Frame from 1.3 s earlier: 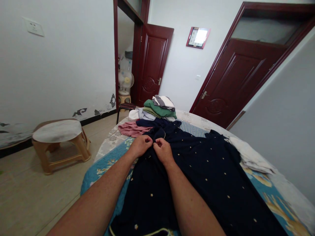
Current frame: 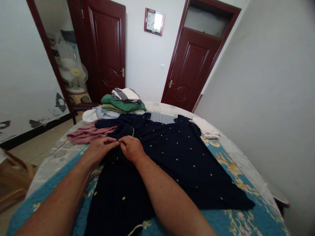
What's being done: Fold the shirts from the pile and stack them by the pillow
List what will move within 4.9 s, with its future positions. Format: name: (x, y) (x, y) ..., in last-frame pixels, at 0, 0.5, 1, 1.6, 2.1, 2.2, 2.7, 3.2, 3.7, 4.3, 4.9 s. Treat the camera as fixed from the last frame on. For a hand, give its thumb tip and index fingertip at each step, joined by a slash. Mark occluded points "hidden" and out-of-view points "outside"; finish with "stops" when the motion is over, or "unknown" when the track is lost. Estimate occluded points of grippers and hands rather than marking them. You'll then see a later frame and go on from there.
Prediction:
left hand: (120, 142)/(118, 142) (118, 144)/(119, 144) (119, 144)/(120, 144) (121, 144)/(121, 146) (120, 148)/(122, 147) (120, 149)/(122, 148) (118, 145)/(120, 145) stops
right hand: (121, 143)/(117, 142) (122, 145)/(119, 143) (122, 145)/(119, 143) (124, 144)/(122, 143) (125, 143)/(124, 143) (125, 143)/(124, 143) (124, 143)/(124, 143) (123, 144)/(123, 144) (123, 145)/(121, 145) stops

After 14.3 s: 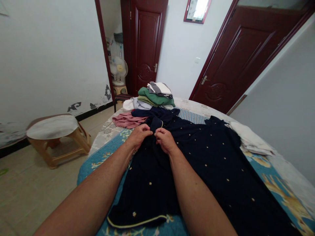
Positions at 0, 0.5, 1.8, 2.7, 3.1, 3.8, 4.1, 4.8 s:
left hand: (153, 133)/(149, 132) (152, 133)/(149, 131) (153, 135)/(149, 134) (155, 136)/(154, 133) (154, 134)/(153, 136) (152, 135)/(153, 132) (144, 142)/(152, 136) (141, 147)/(149, 132)
right hand: (155, 135)/(156, 134) (154, 134)/(154, 134) (153, 134)/(152, 133) (155, 136)/(155, 134) (155, 135)/(157, 135) (157, 134)/(159, 132) (159, 132)/(161, 122) (163, 125)/(165, 128)

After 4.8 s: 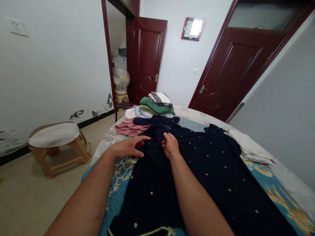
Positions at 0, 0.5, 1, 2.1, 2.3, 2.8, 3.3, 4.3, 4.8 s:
left hand: (143, 155)/(151, 140) (144, 140)/(145, 137) (142, 148)/(141, 147) (149, 137)/(149, 135) (151, 137)/(150, 135) (154, 139)/(154, 131) (152, 140)/(152, 138) stops
right hand: (164, 133)/(166, 137) (166, 131)/(167, 133) (166, 133)/(167, 134) (155, 133)/(153, 132) (155, 134)/(154, 134) (156, 134)/(155, 137) (154, 141)/(154, 140) (154, 138)/(153, 137) (156, 139)/(155, 136)

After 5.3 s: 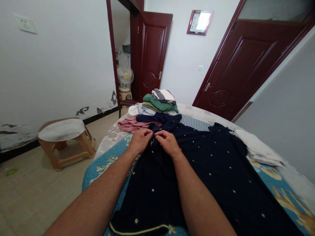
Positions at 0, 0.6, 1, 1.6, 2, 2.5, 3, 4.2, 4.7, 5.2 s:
left hand: (152, 134)/(154, 135) (154, 139)/(156, 137) (161, 140)/(163, 139) (163, 142)/(163, 141) (163, 144)/(163, 142) (161, 147)/(162, 144) (160, 148)/(161, 146) (161, 145)/(162, 140) (161, 145)/(162, 141) (160, 146)/(161, 148)
right hand: (156, 137)/(154, 135) (159, 138)/(157, 137) (166, 142)/(164, 142) (167, 146)/(163, 143) (165, 146)/(163, 144) (164, 148)/(163, 147) (164, 150)/(164, 149) (167, 145)/(165, 143) (164, 145)/(164, 146) (163, 146)/(163, 147)

